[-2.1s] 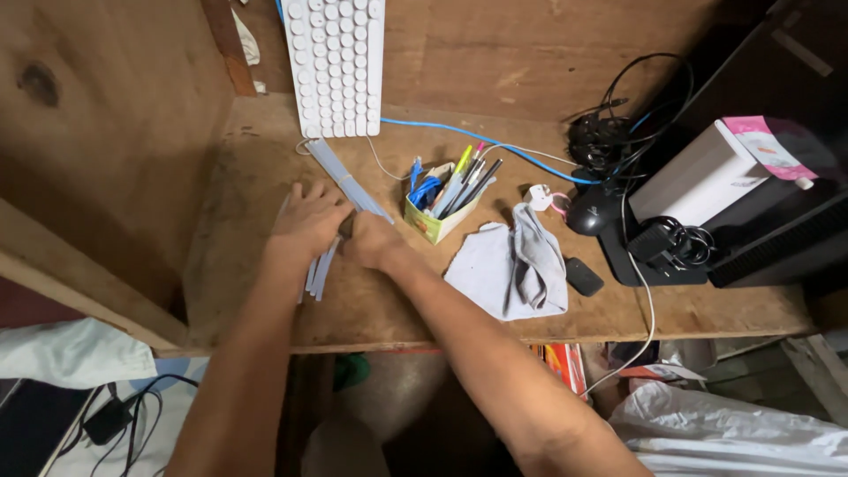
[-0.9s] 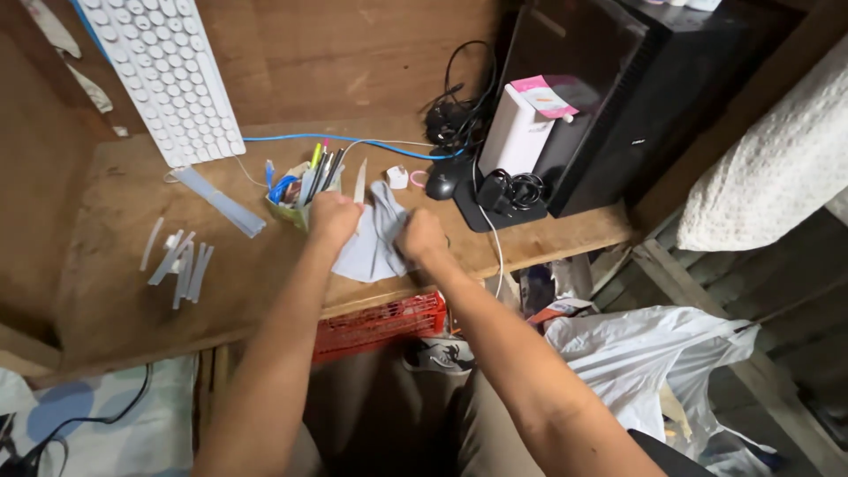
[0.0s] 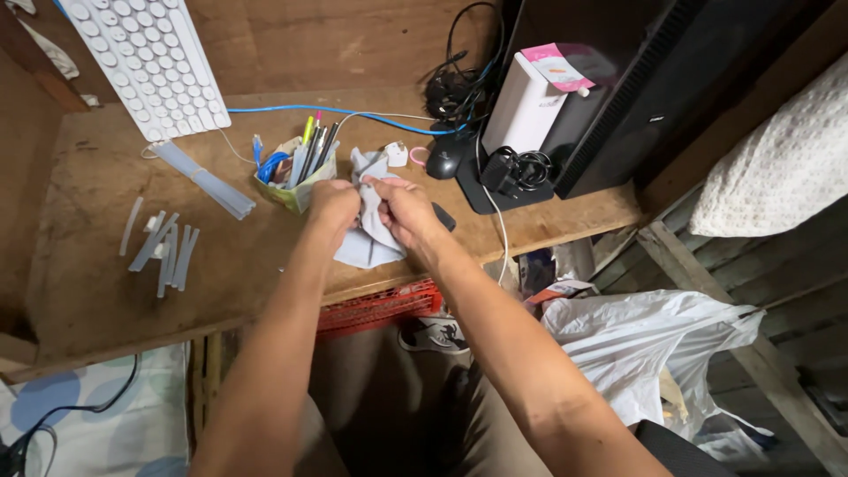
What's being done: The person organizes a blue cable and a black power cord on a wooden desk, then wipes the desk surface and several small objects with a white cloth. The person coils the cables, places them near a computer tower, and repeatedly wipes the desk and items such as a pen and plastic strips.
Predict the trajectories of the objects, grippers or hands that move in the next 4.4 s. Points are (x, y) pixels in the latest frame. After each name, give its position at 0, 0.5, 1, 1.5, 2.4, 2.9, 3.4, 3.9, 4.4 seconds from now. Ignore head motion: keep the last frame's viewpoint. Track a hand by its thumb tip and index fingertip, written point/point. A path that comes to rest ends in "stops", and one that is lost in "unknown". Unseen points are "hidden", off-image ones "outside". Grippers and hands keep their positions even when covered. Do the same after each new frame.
white cloth: (371, 219) (379, 210) (356, 231) (359, 235) (362, 232) (357, 225) (347, 232) (347, 222) (347, 222)
flat metal blade: (351, 160) (349, 160) (349, 150) (341, 176) (335, 199) (331, 211) (305, 182) (322, 143) (299, 101)
left hand: (358, 198)/(366, 189) (347, 187)/(348, 181) (355, 151)/(348, 149) (331, 148)/(335, 142) (366, 214)/(359, 217) (348, 223)/(341, 226) (288, 197)/(283, 208) (314, 154)/(305, 152) (283, 137)/(292, 136)
right hand: (366, 180)/(365, 184) (407, 151)/(403, 146) (341, 186)/(345, 201) (371, 222)/(379, 224) (360, 181)/(369, 193) (364, 178)/(370, 190) (366, 196)/(363, 192) (326, 149)/(326, 154) (292, 107)/(300, 112)

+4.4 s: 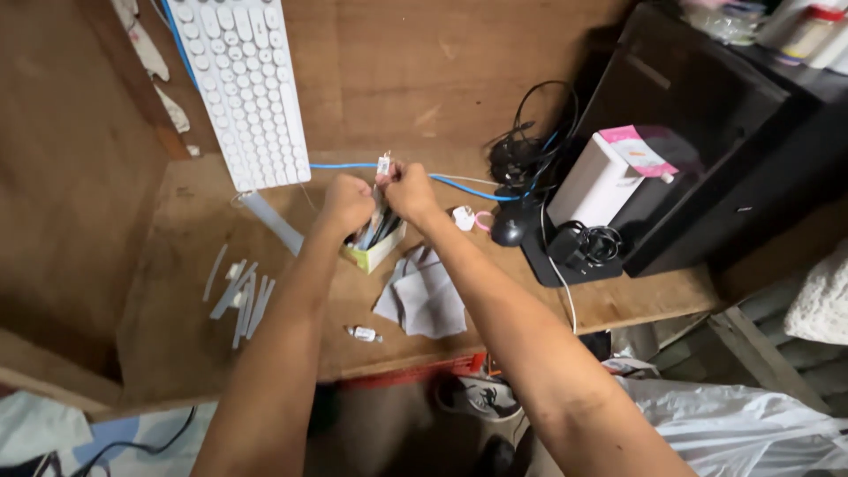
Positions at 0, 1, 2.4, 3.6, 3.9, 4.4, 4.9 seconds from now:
white cloth: (421, 297) (421, 297) (421, 297) (420, 299) (430, 301) (433, 300) (440, 314)
translucent glue stick: (241, 318) (241, 318) (241, 318) (392, 248) (427, 232) (423, 236) (428, 247)
left hand: (364, 204)/(371, 203) (366, 182)/(354, 184) (246, 297)/(239, 283) (375, 273)/(383, 261) (425, 253)/(428, 252) (423, 257)/(426, 251) (427, 266)/(424, 260)
right hand: (377, 178)/(383, 182) (376, 178)/(373, 181) (284, 295)/(290, 292) (423, 294)/(418, 277) (438, 253)/(444, 256) (442, 257)/(435, 249) (434, 291)/(428, 286)

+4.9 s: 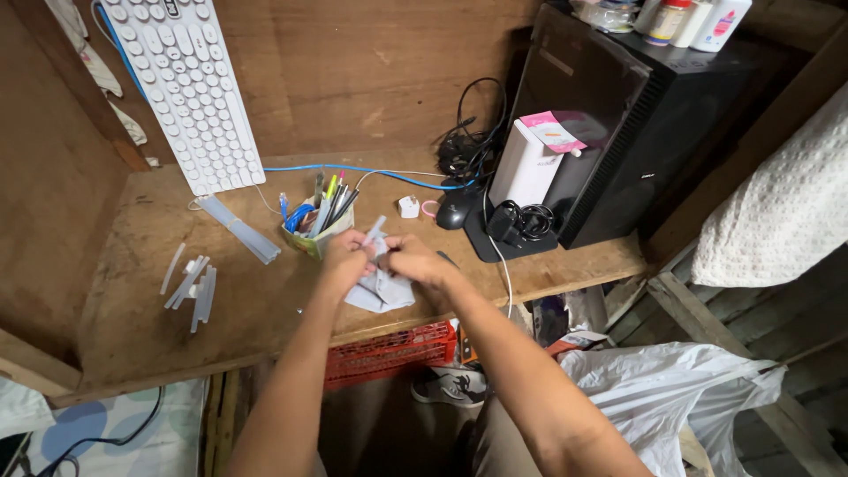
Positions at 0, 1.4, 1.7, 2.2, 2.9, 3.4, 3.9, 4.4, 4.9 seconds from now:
translucent glue stick: (374, 231) (391, 232) (386, 233) hidden hidden hidden hidden hidden hidden
left hand: (373, 247)/(371, 243) (373, 256)/(383, 258) (367, 257)/(376, 261) (376, 281)/(376, 286) (367, 278)/(372, 289) (376, 279)/(374, 285) (366, 280)/(369, 281) (353, 241)/(353, 242) (337, 234)/(332, 248)
right hand: (378, 266)/(373, 263) (377, 237)/(383, 243) (368, 243)/(368, 247) (386, 233)/(393, 242) (382, 255)/(384, 262) (400, 239)/(391, 253) (371, 249)/(364, 255) (357, 267)/(351, 270) (367, 275)/(364, 282)

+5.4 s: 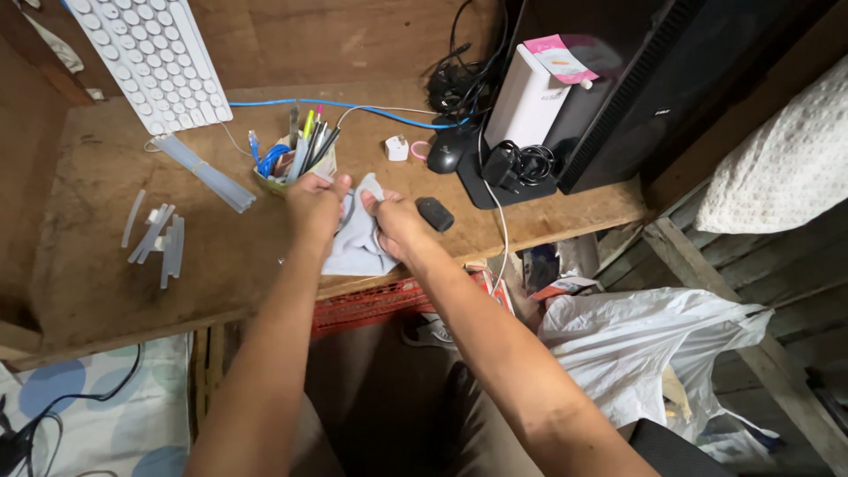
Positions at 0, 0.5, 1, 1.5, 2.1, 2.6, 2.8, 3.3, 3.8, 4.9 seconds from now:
white cloth: (358, 236) (365, 238) (359, 236) (360, 238) (354, 236) (359, 234) (362, 238) (363, 238) (356, 237) (336, 242)
translucent glue stick: hidden (346, 188) hidden hidden hidden (338, 250) (338, 236) (340, 200) (341, 164) hidden
left hand: (346, 179)/(340, 187) (366, 186)/(363, 186) (346, 178)/(344, 189) (334, 189)/(336, 193) (349, 218)/(345, 220) (342, 229)/(346, 229) (351, 215)/(354, 219) (351, 213)/(356, 214) (341, 187)/(351, 186) (260, 190)/(239, 176)
right hand: (358, 190)/(357, 190) (366, 191)/(366, 201) (349, 194)/(348, 194) (344, 194)/(366, 200) (342, 181)/(351, 187) (357, 178)/(359, 184) (360, 169)/(362, 182) (360, 177)/(361, 189) (360, 179)/(364, 193) (333, 189)/(338, 196)

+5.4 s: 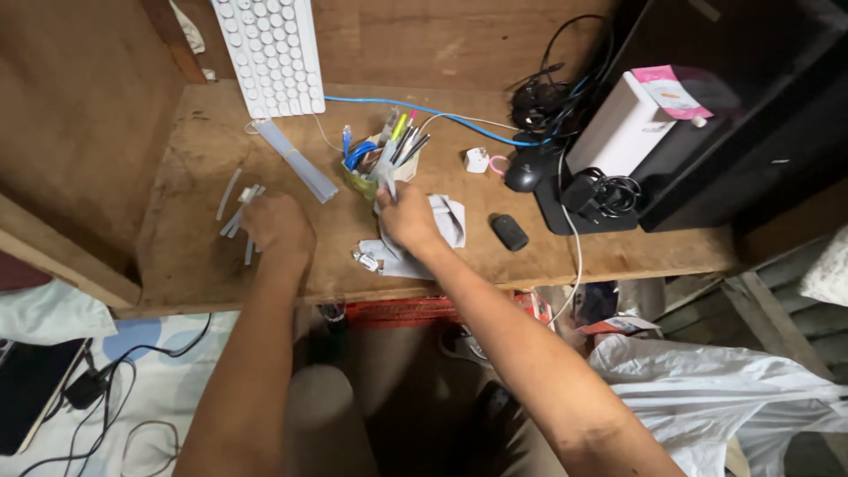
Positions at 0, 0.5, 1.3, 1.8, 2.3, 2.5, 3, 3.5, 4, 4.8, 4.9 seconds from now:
white cloth: (413, 236) (411, 240) (425, 233) (427, 237) (425, 239) (438, 226) (426, 229) (420, 240) (419, 233) (411, 236) (411, 238)
translucent glue stick: hidden hidden (412, 184) (444, 170) hidden hidden hidden hidden hidden (399, 183) (405, 187)
left hand: (279, 206)/(280, 206) (306, 229)/(292, 212) (418, 183)/(424, 195) (426, 191)/(430, 181) (426, 192)/(414, 189) (427, 234)/(428, 211) (433, 195)/(434, 197) (431, 211)/(438, 216) (418, 162)/(417, 166) (390, 154)/(383, 170) (404, 169)/(407, 171)
right hand: (381, 190)/(382, 195) (412, 189)/(409, 195) (428, 180)/(429, 180) (428, 186)/(429, 191) (423, 190)/(429, 201) (463, 178)/(465, 188) (460, 188)/(447, 196) (445, 183)/(430, 203) (437, 173)/(447, 178) (407, 199)/(411, 206) (412, 200)/(415, 211)

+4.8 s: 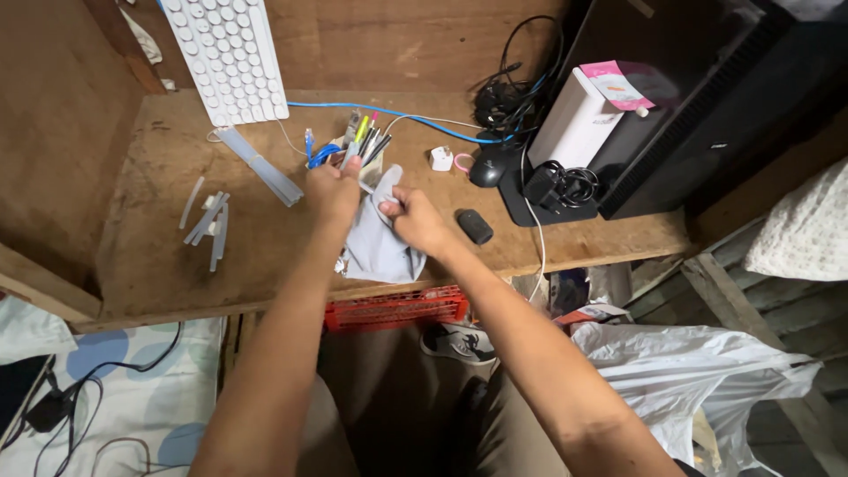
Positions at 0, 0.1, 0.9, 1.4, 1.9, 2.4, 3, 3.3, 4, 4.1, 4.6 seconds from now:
white cloth: (380, 238) (380, 240) (388, 237) (376, 236) (381, 221) (398, 224) (391, 233) (385, 239) (379, 226) stops
translucent glue stick: (364, 187) (371, 190) (352, 172) (361, 172) (370, 172) (389, 180) (352, 134) hidden hidden hidden hidden
translucent glue stick: (216, 244) (216, 244) (216, 244) (216, 244) (216, 244) (216, 244) (216, 244) (216, 244) (216, 244) (216, 244) (241, 257)
left hand: (354, 159)/(349, 175) (369, 172)/(372, 175) (349, 143)/(339, 161) (371, 157)/(355, 162) (360, 147)/(352, 157) (403, 178)/(397, 176) (350, 145)/(347, 150) (351, 169)/(353, 142) (300, 205)/(286, 188) (253, 204)/(253, 204) (272, 237)/(264, 215)
right hand: (374, 202)/(379, 209) (379, 203)/(382, 213) (395, 199)/(392, 206) (371, 186)/(373, 187) (391, 173)/(388, 171) (417, 162)/(413, 175) (418, 177)/(425, 178) (404, 185)/(407, 187) (320, 187)/(321, 192) (306, 196)/(307, 196) (316, 211)/(324, 217)

